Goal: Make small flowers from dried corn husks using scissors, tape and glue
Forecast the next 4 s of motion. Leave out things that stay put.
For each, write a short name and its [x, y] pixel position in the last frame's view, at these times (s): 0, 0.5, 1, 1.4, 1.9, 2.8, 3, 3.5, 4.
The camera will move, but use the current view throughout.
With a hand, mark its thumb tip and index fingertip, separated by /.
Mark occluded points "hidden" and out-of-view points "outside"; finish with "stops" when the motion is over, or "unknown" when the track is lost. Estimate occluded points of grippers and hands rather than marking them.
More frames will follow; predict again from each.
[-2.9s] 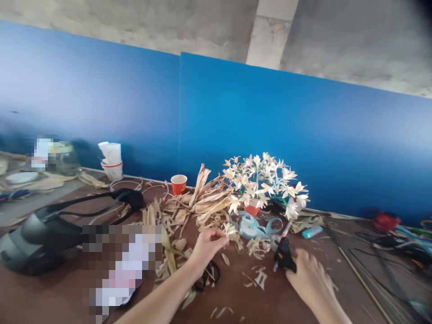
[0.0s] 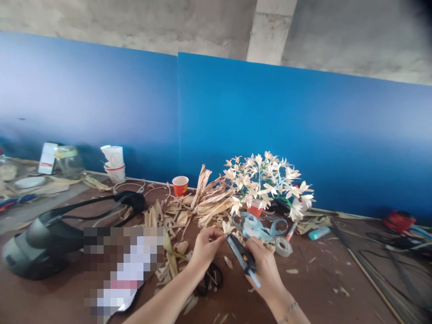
small corn husk flower: [227, 228] [227, 227] [232, 234] [231, 234] [228, 231] [233, 235] [230, 231] [228, 228] [226, 226]
black hot glue gun: [242, 254] [242, 253] [257, 243] [281, 253] [291, 261] stops
right hand: [247, 260]/[248, 259] [247, 259]/[248, 259] [261, 254]/[259, 254] [286, 266]/[285, 253] [238, 257]/[234, 258] [233, 250]/[234, 237] [232, 245]/[236, 236] [235, 245]/[236, 234] [230, 245]/[230, 243]

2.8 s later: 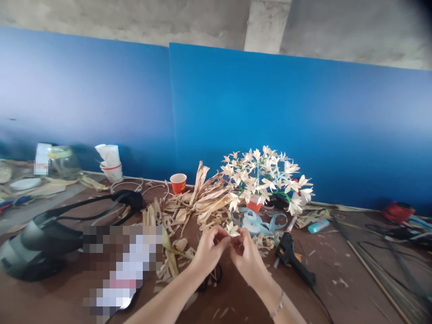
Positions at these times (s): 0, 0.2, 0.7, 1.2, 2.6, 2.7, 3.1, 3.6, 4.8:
small corn husk flower: [232, 230] [229, 227] [226, 224] [225, 222] [202, 206] [202, 206] [200, 206] [204, 208] [205, 208]
black-handled scissors: [211, 274] [211, 274] [211, 274] [211, 274] [227, 266] [230, 255] [230, 246] stops
left hand: [228, 237]/[228, 239] [229, 234]/[226, 238] [229, 233]/[225, 237] [225, 230]/[222, 233] [208, 217]/[205, 218] [206, 216]/[203, 217] [205, 216]/[202, 216] [208, 217]/[206, 218] [209, 217]/[207, 218]
right hand: [232, 245]/[233, 233] [231, 241]/[235, 232] [233, 241]/[235, 230] [229, 241]/[229, 239] [238, 244]/[229, 238] [237, 244]/[229, 236] [227, 252]/[224, 240] [222, 251]/[221, 246] [224, 252]/[222, 248]

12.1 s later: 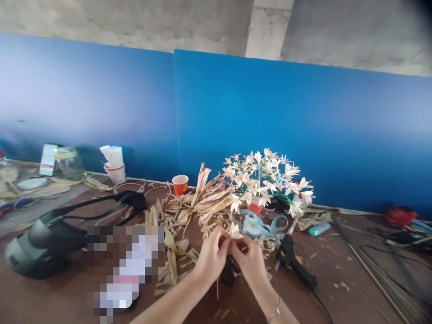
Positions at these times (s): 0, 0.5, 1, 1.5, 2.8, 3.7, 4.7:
small corn husk flower: [235, 231] [228, 225] [226, 225] [218, 220] [200, 205] [195, 202] [199, 204]
black-handled scissors: [228, 267] [228, 267] [228, 267] [224, 262] [224, 259] [229, 257] [230, 264]
left hand: [229, 237]/[230, 241] [225, 232]/[224, 236] [225, 231]/[223, 235] [216, 226]/[214, 227] [201, 211]/[199, 213] [196, 209]/[194, 211] [201, 212]/[199, 213]
right hand: [232, 241]/[231, 247] [247, 237]/[245, 241] [239, 238]/[237, 243] [232, 264]/[227, 261] [234, 262]/[226, 256] [236, 264]/[231, 269] [223, 248]/[220, 251]

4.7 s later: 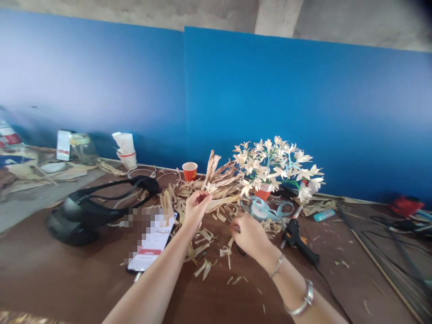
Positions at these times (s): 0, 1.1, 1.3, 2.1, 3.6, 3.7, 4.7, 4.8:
small corn husk flower: [211, 188] [218, 193] [227, 201] [219, 194] [223, 199] stops
black-handled scissors: [240, 243] [240, 243] [240, 243] [240, 236] [253, 218] [253, 220] [257, 222] [257, 222]
left hand: [213, 196]/[210, 197] [218, 200]/[216, 201] [225, 207]/[224, 208] [219, 201]/[217, 204] [221, 206]/[220, 208] stops
right hand: [233, 228]/[230, 231] [224, 216]/[226, 221] [225, 216]/[228, 220] [244, 241]/[243, 236] [257, 226]/[255, 218] [256, 227]/[255, 220] [260, 226]/[256, 224] [259, 226]/[256, 224]

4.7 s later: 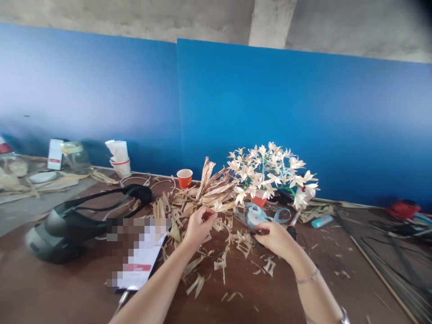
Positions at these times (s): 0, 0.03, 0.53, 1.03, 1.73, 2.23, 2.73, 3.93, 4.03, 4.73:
black-handled scissors: [252, 231] [252, 231] [252, 231] [238, 232] [244, 232] [241, 234] [236, 232] [225, 245] stops
right hand: [256, 236]/[253, 234] [256, 235]/[252, 234] [256, 235]/[249, 232] [250, 235]/[240, 227] [260, 236]/[245, 229] [236, 235]/[235, 221] [227, 229]/[232, 219] [215, 244]/[218, 248] stops

